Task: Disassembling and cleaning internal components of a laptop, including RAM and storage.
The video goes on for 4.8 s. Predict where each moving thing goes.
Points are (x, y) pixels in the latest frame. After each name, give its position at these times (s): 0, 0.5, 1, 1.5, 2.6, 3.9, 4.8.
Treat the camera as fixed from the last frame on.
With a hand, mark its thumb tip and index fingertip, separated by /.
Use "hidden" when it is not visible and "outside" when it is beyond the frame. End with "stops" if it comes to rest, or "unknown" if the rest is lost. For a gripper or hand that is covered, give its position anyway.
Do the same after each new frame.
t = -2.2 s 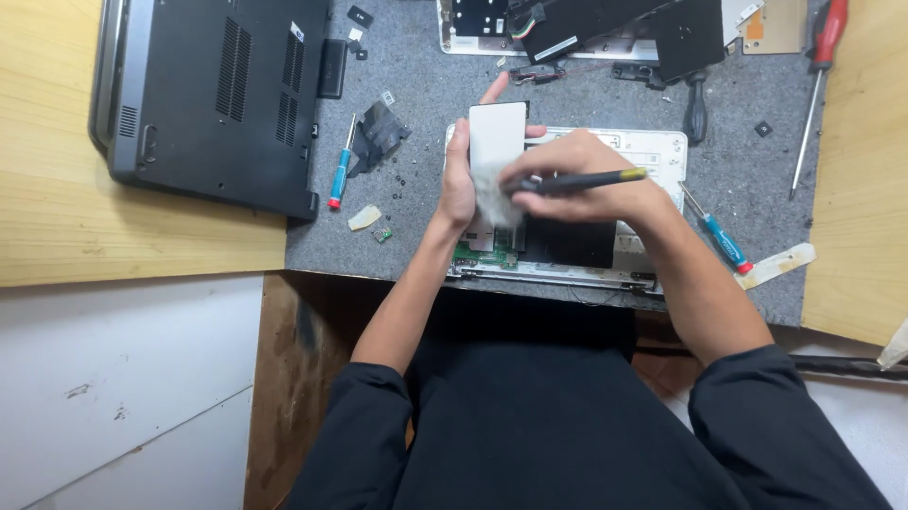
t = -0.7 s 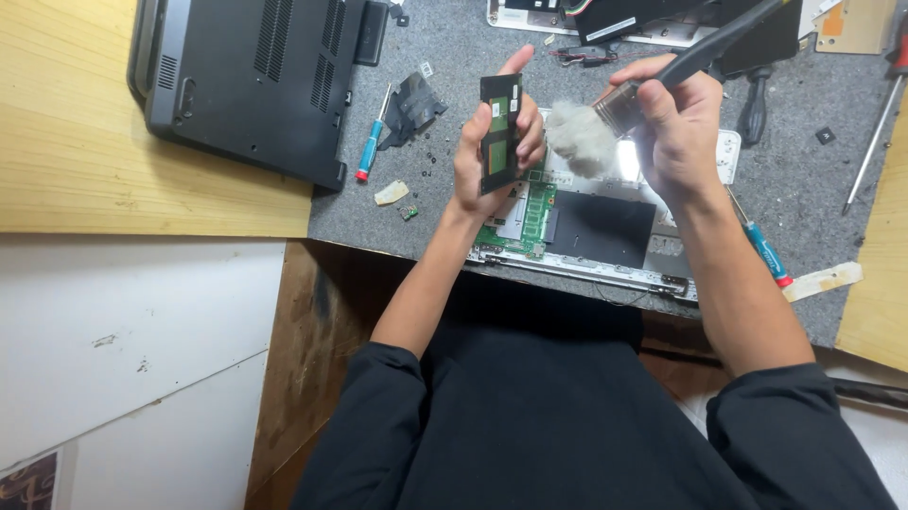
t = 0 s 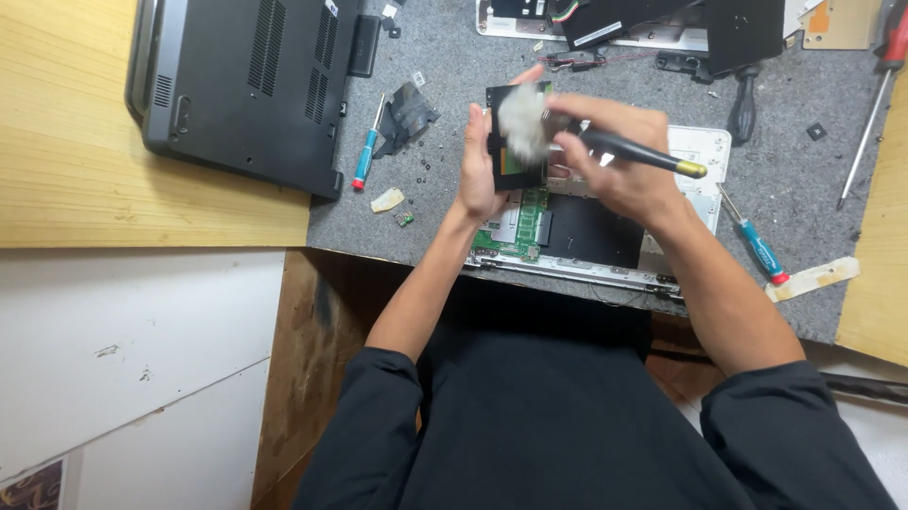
white touchpad module with black and green back: (516, 139) (523, 137) (522, 127) (537, 137) (513, 120) (524, 128) (522, 127)
fluffy cleaning brush with black handle: (596, 140) (622, 118) (614, 162) (645, 140) (648, 82) (612, 136) (598, 147)
left hand: (471, 104)/(538, 68) (488, 106)/(558, 109) (519, 111)/(527, 101) (526, 120)/(541, 111) (484, 109)/(490, 83) (511, 131)/(524, 68) (484, 121)/(526, 71)
right hand: (557, 133)/(550, 105) (577, 108)/(580, 79) (566, 163)/(553, 155) (585, 152)/(574, 141) (687, 45)/(639, 35) (558, 152)/(547, 129) (549, 160)/(540, 138)

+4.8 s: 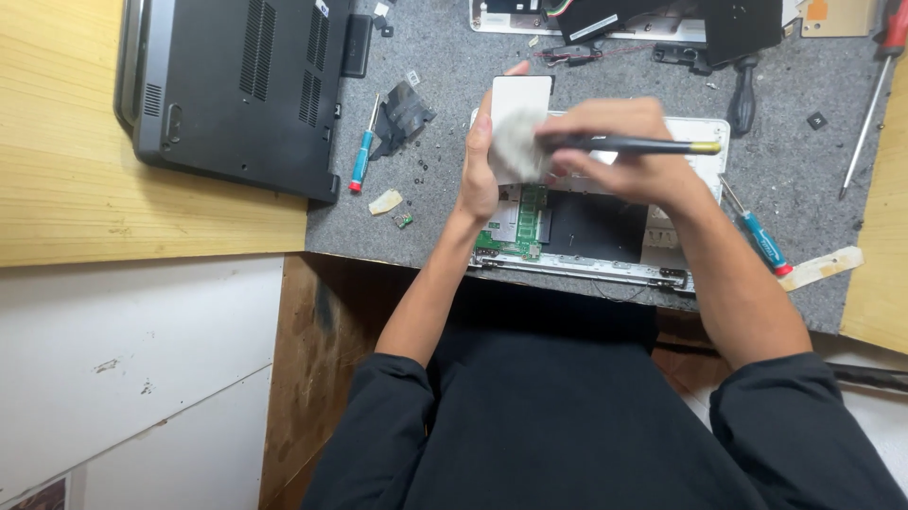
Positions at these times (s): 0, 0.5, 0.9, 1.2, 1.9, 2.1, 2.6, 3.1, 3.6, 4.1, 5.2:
white touchpad module with black and green back: (521, 125) (526, 135) (517, 123) (511, 124) (508, 123) (511, 122) (513, 123) (517, 120) (524, 125) (523, 118) (562, 61)
fluffy cleaning brush with black handle: (599, 143) (641, 116) (610, 137) (615, 138) (619, 124) (621, 137) (605, 145) (621, 107) (646, 95) (657, 84) (700, 34)
left hand: (482, 120)/(523, 67) (516, 118)/(530, 105) (503, 107)/(515, 102) (498, 110)/(509, 98) (497, 113)/(505, 99) (500, 111)/(509, 101) (505, 114)/(512, 110) (517, 114)/(514, 100) (522, 116)/(492, 60) (522, 113)/(491, 57) (549, 67)/outside
right hand: (550, 158)/(540, 136) (584, 126)/(577, 107) (563, 151)/(550, 145) (559, 143)/(554, 126) (566, 123)/(560, 106) (568, 151)/(555, 138) (563, 162)/(552, 159) (573, 121)/(573, 105) (587, 97)/(583, 82) (591, 89)/(585, 84) (679, 23)/(653, 14)

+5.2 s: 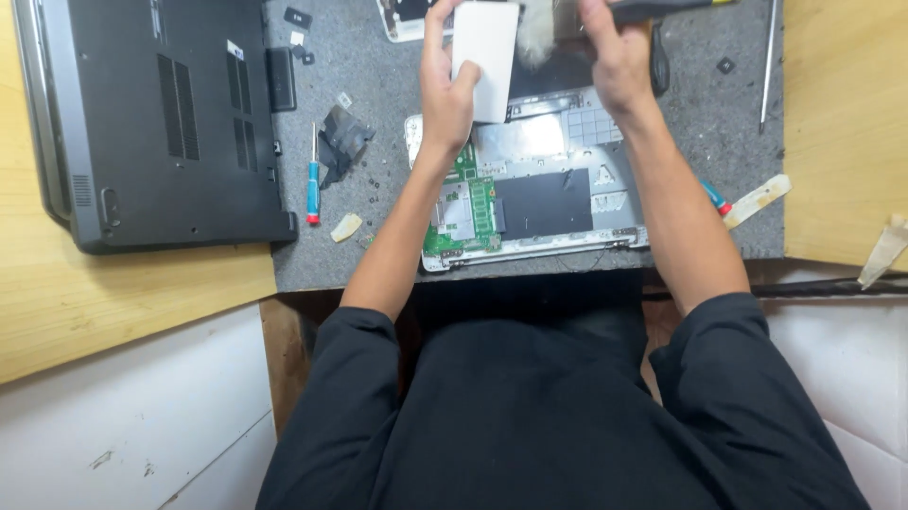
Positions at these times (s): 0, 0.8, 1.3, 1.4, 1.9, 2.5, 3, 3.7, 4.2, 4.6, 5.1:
white touchpad module with black and green back: (484, 61) (499, 28) (472, 46) (488, 54) (509, 94) (509, 64) (469, 65) (437, 65) (443, 66) (451, 75) (447, 74)
fluffy cleaning brush with black handle: (603, 14) (563, 98) (554, 106) (577, 79) (595, 117) (618, 47) (572, 95) (528, 119) (577, 68) (560, 101) (566, 79)
left hand: (474, 68)/outside (496, 57)/(487, 13) (467, 62)/(481, 11) (480, 66)/(497, 12) (519, 102)/(541, 74) (532, 80)/(507, 12) (463, 37)/outside (418, 40)/(425, 16) (424, 43)/(409, 5) (427, 47)/(424, 15) (428, 48)/(426, 18)
right hand: (582, 7)/(557, 3) (533, 88)/(525, 79) (528, 91)/(512, 79) (540, 57)/(530, 46) (554, 85)/(547, 74) (583, 37)/(571, 5) (532, 97)/(517, 81) (511, 135)/(499, 125) (568, 64)/(564, 70) (553, 101)/(556, 104) (536, 93)/(545, 89)

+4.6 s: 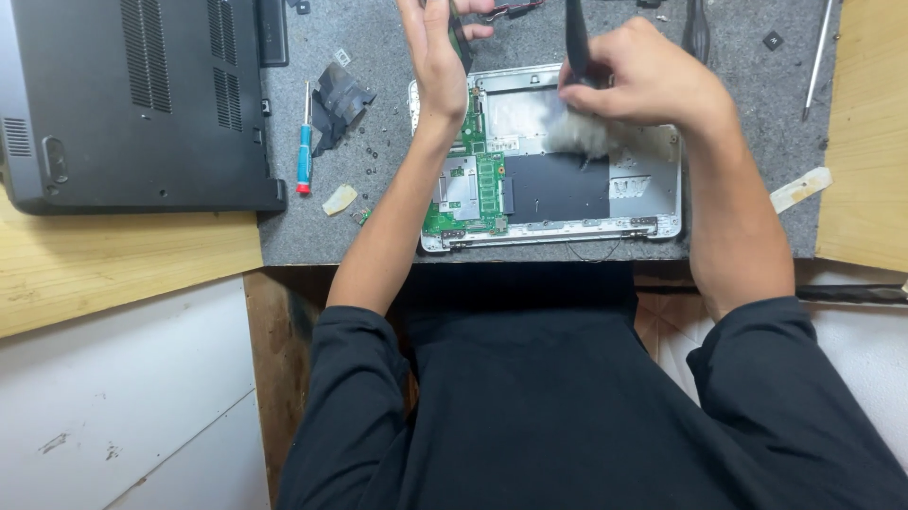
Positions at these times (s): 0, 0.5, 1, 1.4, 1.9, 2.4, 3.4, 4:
fluffy cleaning brush with black handle: (579, 68) (588, 41) (553, 81) (562, 61) (523, 129) (557, 73) (543, 70) (588, 46)
right hand: (572, 68)/(574, 72) (554, 56)/(564, 52) (509, 100)/(506, 89) (533, 72)/(527, 67) (498, 128)/(511, 101) (541, 100)/(525, 95) (537, 80)/(551, 75) (566, 59)/(545, 36)

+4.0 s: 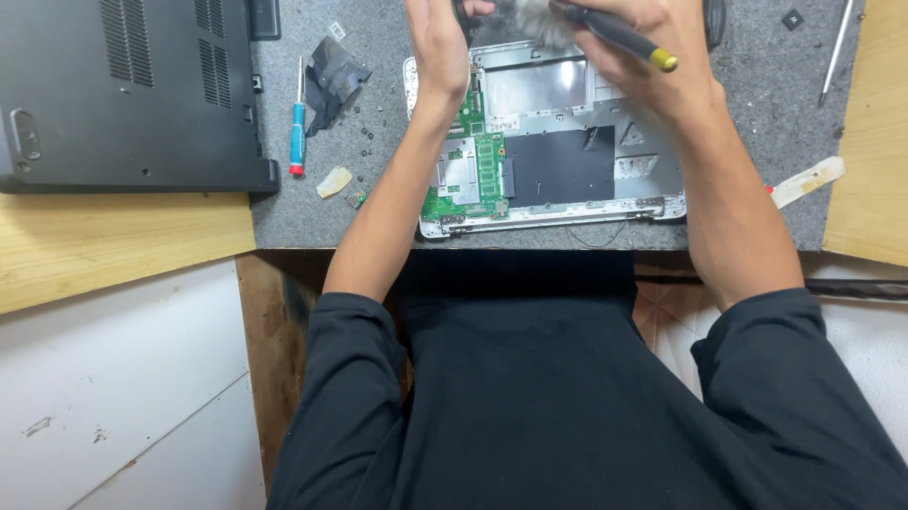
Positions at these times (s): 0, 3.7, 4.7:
white touchpad module with black and green back: (463, 17) (574, 53) (542, 105)
fluffy cleaning brush with black handle: (596, 24) hidden outside
left hand: outside (538, 69)/(554, 25) outside/(443, 31)
right hand: (572, 38)/(551, 11) (595, 28)/outside (564, 136)/(575, 86)

